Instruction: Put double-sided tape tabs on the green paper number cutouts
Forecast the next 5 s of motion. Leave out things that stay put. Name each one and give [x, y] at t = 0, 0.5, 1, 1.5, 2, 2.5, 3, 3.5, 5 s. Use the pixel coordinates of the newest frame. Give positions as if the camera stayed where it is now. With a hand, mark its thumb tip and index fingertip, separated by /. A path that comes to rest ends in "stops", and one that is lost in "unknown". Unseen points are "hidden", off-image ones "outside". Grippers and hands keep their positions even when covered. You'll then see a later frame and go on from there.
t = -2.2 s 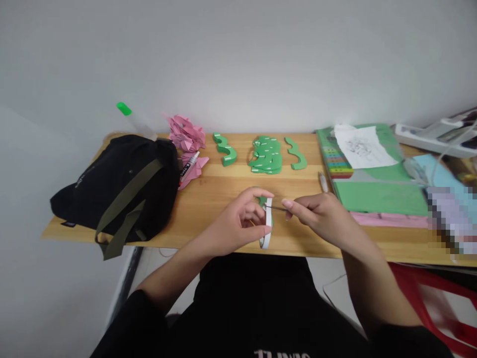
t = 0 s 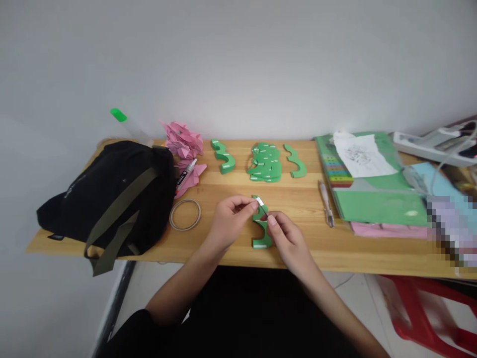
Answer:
blue-handled thread snips: [268, 215] [268, 209] [268, 209] [269, 214] [278, 216] [285, 230] [286, 235] [281, 238] [266, 192]
small white tape piece: [259, 201] [261, 202] [261, 202] [262, 207] [272, 208] [268, 222] [271, 230] [267, 233] hidden
small white tape piece: hidden hidden hidden hidden [252, 208] [269, 201] [270, 209] [270, 213] [245, 187]
left hand: [259, 204]/[259, 206] [260, 204]/[262, 210] [260, 204]/[261, 210] [263, 210]/[260, 214] [253, 215]/[253, 215] [265, 221]/[271, 204] [264, 233]/[273, 211] [265, 235]/[275, 213] [242, 206]/[248, 188]
right hand: [267, 216]/[264, 227] [270, 213]/[263, 223] [270, 213]/[264, 224] [271, 217]/[268, 231] [280, 220]/[274, 229] [280, 233]/[279, 238] [281, 237]/[279, 245] [282, 238]/[297, 255] [258, 198]/[261, 204]

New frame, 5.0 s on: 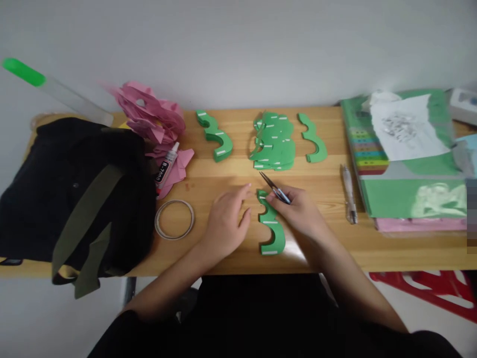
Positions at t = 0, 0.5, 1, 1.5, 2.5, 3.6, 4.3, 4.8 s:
blue-handled thread snips: [276, 189] [275, 186] [274, 186] [273, 187] [323, 195] [366, 111] [310, 107] [307, 109]
left hand: [246, 209]/[254, 187] [265, 230]/[262, 215] [265, 226]/[262, 211] [264, 227]/[261, 214] [273, 218]/[278, 204] [313, 147]/[324, 129] [302, 146]/[304, 129] [305, 144]/[302, 124]
right hand: [266, 197]/[270, 203] [266, 194]/[270, 202] [266, 194]/[271, 203] [268, 195]/[269, 201] [321, 201]/[317, 196] [347, 122]/[345, 137] [305, 116]/[308, 122] [304, 119]/[304, 124]

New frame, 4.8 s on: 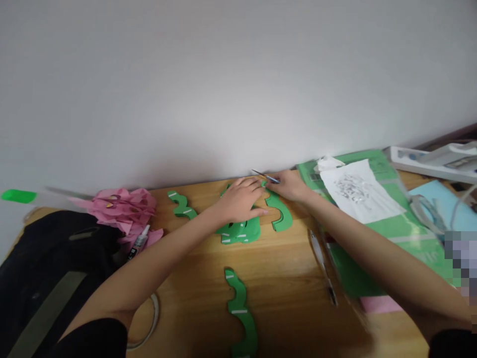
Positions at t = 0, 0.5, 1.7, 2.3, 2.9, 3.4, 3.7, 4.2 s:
white double-sided tape roll: [142, 319] [142, 319] outside outside outside outside outside outside
blue-handled thread snips: [267, 177] [270, 174] [289, 289] outside [247, 345] outside [249, 339] [244, 347]
left hand: [268, 213]/[265, 191] [269, 210]/[263, 191] outside outside outside outside outside outside
right hand: [265, 186]/[267, 190] [269, 185]/[270, 187] [292, 302]/[290, 295] outside outside outside outside outside

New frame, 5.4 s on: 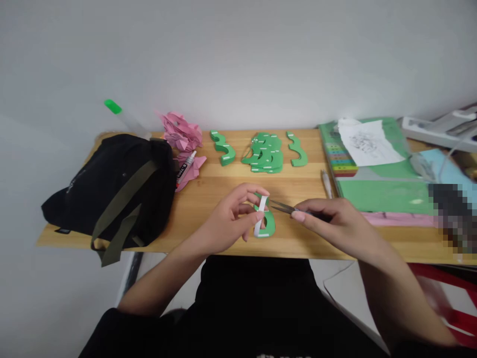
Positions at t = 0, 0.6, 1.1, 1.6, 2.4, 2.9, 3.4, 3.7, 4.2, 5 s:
white double-sided tape roll: [260, 216] [267, 221] [269, 222] [265, 213] [263, 217] [236, 206] [192, 203] [190, 200] [187, 203] [187, 203]
blue-handled thread snips: [289, 209] [295, 190] [293, 185] [289, 208] [280, 208] [267, 189] [268, 209] [292, 147] [290, 131] [278, 198]
green paper number 3 cutout: [265, 216] [265, 216] [265, 216] [265, 216] [265, 216] [265, 216] [264, 212] [286, 150] [285, 132] [228, 183]
left hand: [267, 215]/[266, 199] [275, 218]/[273, 200] [277, 219]/[276, 201] [274, 213]/[267, 191] [272, 217]/[266, 193] [237, 210]/[228, 183] [197, 205]/[191, 183] [206, 196]/[200, 176] [266, 197]/[269, 175] [250, 212]/[256, 206]
right hand: [290, 215]/[296, 227] [281, 200]/[280, 202] [269, 199]/[277, 203] [293, 203]/[298, 225] [279, 204]/[308, 224] [269, 188]/[282, 205] [264, 213]/[268, 212] [282, 154]/[288, 159] [280, 138]/[285, 141] [262, 207]/[265, 214]

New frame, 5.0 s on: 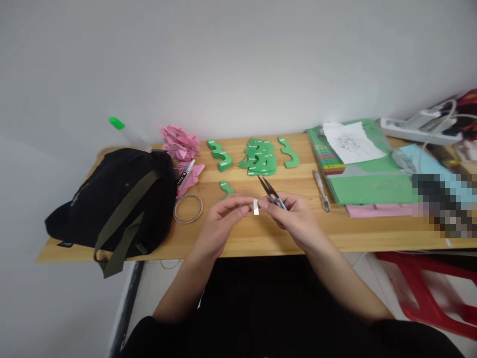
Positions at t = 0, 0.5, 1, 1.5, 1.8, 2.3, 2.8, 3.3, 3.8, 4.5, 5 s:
blue-handled thread snips: [273, 194] [290, 189] [291, 186] [279, 196] [279, 197] [277, 194] [277, 194] [279, 203] [281, 220] [299, 145] [283, 205]
green paper number 3 cutout: [288, 153] [288, 153] [288, 153] [288, 153] [288, 153] [288, 153] [288, 153] [288, 153] [288, 153] [292, 153] [271, 211]
small white tape piece: [256, 207] [271, 202] [272, 198] [264, 179] [266, 182] [269, 186] [271, 189] [272, 196] [266, 199] [231, 175] [240, 186]
small white tape piece: hidden hidden hidden hidden hidden hidden hidden [264, 171] [263, 178] [221, 167] [242, 185]
left hand: [249, 209]/[254, 203] [261, 203]/[267, 201] [269, 198]/[268, 201] [264, 183]/[262, 184] [267, 185]/[264, 187] [268, 189]/[267, 190] [273, 192]/[267, 192] [268, 189]/[262, 175] [259, 193]/[261, 178] [227, 184]/[219, 172] [257, 207]/[241, 187]
right hand: [259, 202]/[262, 210] [273, 198]/[274, 205] [275, 193]/[275, 197] [284, 189]/[274, 212] [283, 191]/[275, 214] [281, 190]/[280, 215] [281, 192]/[284, 218] [283, 206]/[292, 223] [283, 217]/[299, 228] [297, 153]/[299, 153] [272, 212]/[275, 209]

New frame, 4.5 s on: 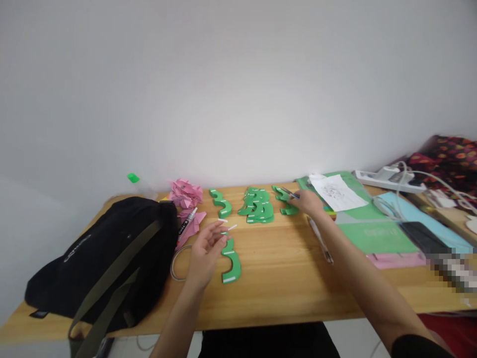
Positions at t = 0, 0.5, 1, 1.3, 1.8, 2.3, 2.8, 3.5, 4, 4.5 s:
blue-handled thread snips: [291, 194] [283, 257] [284, 258] [285, 255] [285, 253] [277, 249] [276, 249] [270, 253] [270, 253] [276, 251]
green paper number 3 cutout: [286, 201] [272, 263] [267, 263] stops
small white tape piece: [232, 228] [241, 238] [249, 248] [255, 254] [260, 258] [265, 263] [263, 260] hidden hidden [266, 258]
small white tape piece: [223, 220] [242, 235] [240, 233] [241, 247] [247, 250] [251, 249] hidden hidden hidden hidden
left hand: [228, 237]/[221, 224] [258, 260]/[241, 237] [258, 259]/[241, 235] [250, 269]/[242, 249] [254, 276]/[249, 253] [258, 273]/[252, 253] [261, 277]/[255, 248] [264, 281]/[257, 249] [263, 281]/[257, 247] [264, 282]/[261, 250]
right hand: [290, 201]/[292, 201] [273, 265]/[277, 262] [272, 266]/[278, 272] [274, 257]/[278, 266] [273, 260]/[279, 269] [267, 255]/[271, 262] [268, 255]/[273, 265] [268, 258]/[267, 264] [269, 259]/[268, 265] [269, 258]/[278, 260]

